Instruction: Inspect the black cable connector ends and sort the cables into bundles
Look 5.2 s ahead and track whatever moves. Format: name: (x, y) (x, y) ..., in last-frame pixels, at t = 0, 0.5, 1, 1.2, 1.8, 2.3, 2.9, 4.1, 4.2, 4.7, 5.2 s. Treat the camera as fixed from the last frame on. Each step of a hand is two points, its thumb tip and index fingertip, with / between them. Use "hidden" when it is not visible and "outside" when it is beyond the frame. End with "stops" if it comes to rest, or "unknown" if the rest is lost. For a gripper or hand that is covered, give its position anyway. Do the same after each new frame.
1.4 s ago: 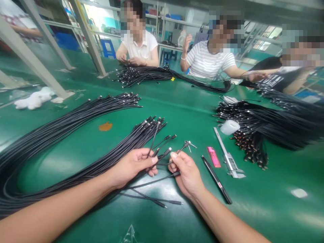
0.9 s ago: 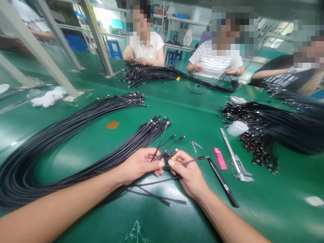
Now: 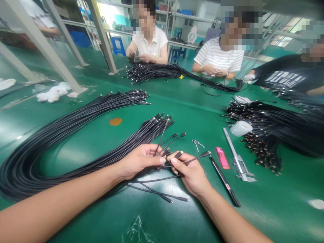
small bunch of black cables: (157, 161) (156, 162) (156, 163) (157, 164) (160, 171) (161, 172) (161, 173) (160, 204) (160, 205) (156, 211) (154, 208)
left hand: (168, 161)/(164, 160) (167, 161)/(164, 158) (168, 167)/(165, 159) (168, 171)/(166, 160) (170, 164)/(164, 172) (169, 159)/(168, 169) (168, 163)/(169, 170) (165, 188)/(159, 198) (161, 179)/(160, 185) (175, 178)/(174, 172) (168, 170)/(168, 154)
right hand: (172, 159)/(169, 162) (171, 159)/(170, 163) (170, 161)/(169, 154) (171, 158)/(168, 157) (181, 149)/(177, 145) (180, 150)/(178, 152) (179, 152)/(179, 153) (160, 175)/(163, 178) (159, 173)/(165, 178) (154, 187)/(162, 195) (161, 175)/(156, 182)

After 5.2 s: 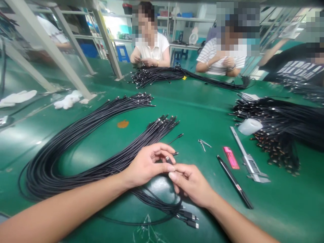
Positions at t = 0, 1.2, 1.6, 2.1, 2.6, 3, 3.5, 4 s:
small bunch of black cables: (163, 205) (159, 200) (159, 199) (161, 195) (175, 216) (142, 212) stops
small bunch of black cables: hidden hidden hidden hidden hidden hidden (152, 144) (162, 154)
left hand: (175, 168)/(174, 153) (161, 165)/(163, 162) (169, 150)/(162, 156) (171, 186)/(175, 185) unknown
right hand: (169, 174)/(164, 181) (173, 170)/(169, 161) (173, 170)/(169, 161) (189, 155)/(194, 144) (186, 198)/(179, 203) (169, 236)/outside (166, 200)/(155, 200) (166, 199)/(156, 200)

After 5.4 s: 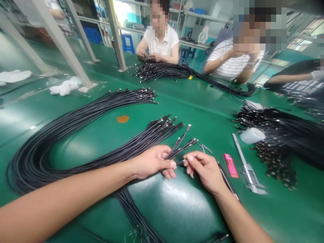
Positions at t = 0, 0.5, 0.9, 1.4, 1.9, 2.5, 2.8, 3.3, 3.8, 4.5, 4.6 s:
left hand: (183, 166)/(175, 161) (182, 164)/(175, 159) (181, 159)/(177, 158) (182, 168)/(177, 160) (184, 170)/(178, 163) (182, 164)/(177, 161) (182, 163)/(177, 162) (182, 162)/(178, 161) (183, 165)/(178, 163) (180, 158)/(177, 158) (180, 157)/(177, 157)
right hand: (187, 157)/(183, 160) (190, 158)/(183, 155) (187, 155)/(184, 156) (187, 158)/(181, 154) (186, 156)/(181, 162) (191, 152)/(188, 156) (192, 151)/(192, 159) (187, 156)/(188, 158) (186, 156)/(185, 159) (195, 152)/(191, 155) (195, 152)/(190, 154)

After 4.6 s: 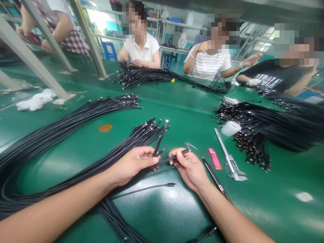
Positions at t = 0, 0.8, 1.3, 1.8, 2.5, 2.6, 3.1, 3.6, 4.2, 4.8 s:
small bunch of black cables: (154, 159) (152, 169) (153, 171) (158, 175) (160, 176) (160, 176) (159, 176) (158, 175) (157, 178) outside
left hand: (162, 159)/(161, 160) (164, 170)/(159, 165) (163, 162)/(160, 163) (167, 173)/(159, 172) (165, 167)/(160, 172) (166, 169)/(159, 173) (163, 161)/(160, 168) (164, 166)/(158, 170) (166, 168)/(160, 170) outside/(174, 232)
right hand: (177, 153)/(173, 155) (167, 161)/(164, 159) (167, 160)/(168, 166) (175, 152)/(169, 155) (171, 155)/(171, 162) (171, 156)/(170, 158) (171, 155)/(171, 160) (168, 162)/(169, 157) (169, 159)/(169, 157) (195, 140)/(177, 148)

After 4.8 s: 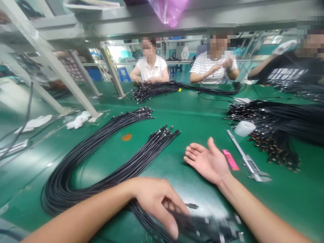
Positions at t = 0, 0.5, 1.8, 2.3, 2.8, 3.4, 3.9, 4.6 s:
small bunch of black cables: (182, 219) (187, 225) (187, 225) (187, 225) (187, 225) hidden hidden hidden
small bunch of black cables: hidden (150, 151) (166, 161) (172, 152) (171, 158) (176, 159) (178, 158) (181, 159)
left hand: (182, 234)/(194, 220) (152, 162)/(154, 158) (159, 169)/(164, 165) (181, 163)/(182, 153) (185, 152)/(180, 154) (189, 160)/(187, 158) (189, 157)/(189, 155) (191, 163)/(192, 159)
right hand: (205, 140)/(190, 148) (170, 208)/(157, 194) (178, 240)/(156, 218) outside/(154, 217) (186, 158)/(182, 161) (186, 154)/(183, 158) (187, 152)/(188, 159) (188, 150)/(186, 156)

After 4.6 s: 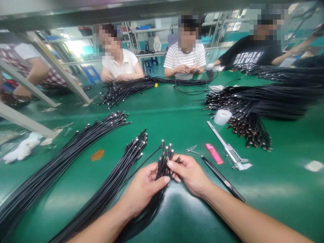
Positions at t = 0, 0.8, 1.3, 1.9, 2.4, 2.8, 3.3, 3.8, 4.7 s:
left hand: (174, 178)/(175, 171) (170, 175)/(172, 172) (172, 180)/(171, 168) (168, 172)/(167, 170) (171, 177)/(171, 173) (178, 188)/(173, 173) (171, 177)/(168, 169) (170, 174)/(164, 171) (170, 174)/(171, 166)
right hand: (168, 163)/(169, 167) (168, 161)/(171, 165) (166, 168)/(165, 170) (165, 166)/(171, 171) (169, 160)/(171, 165) (168, 162)/(164, 164) (170, 158)/(167, 160) (184, 146)/(173, 150) (172, 157)/(171, 162)

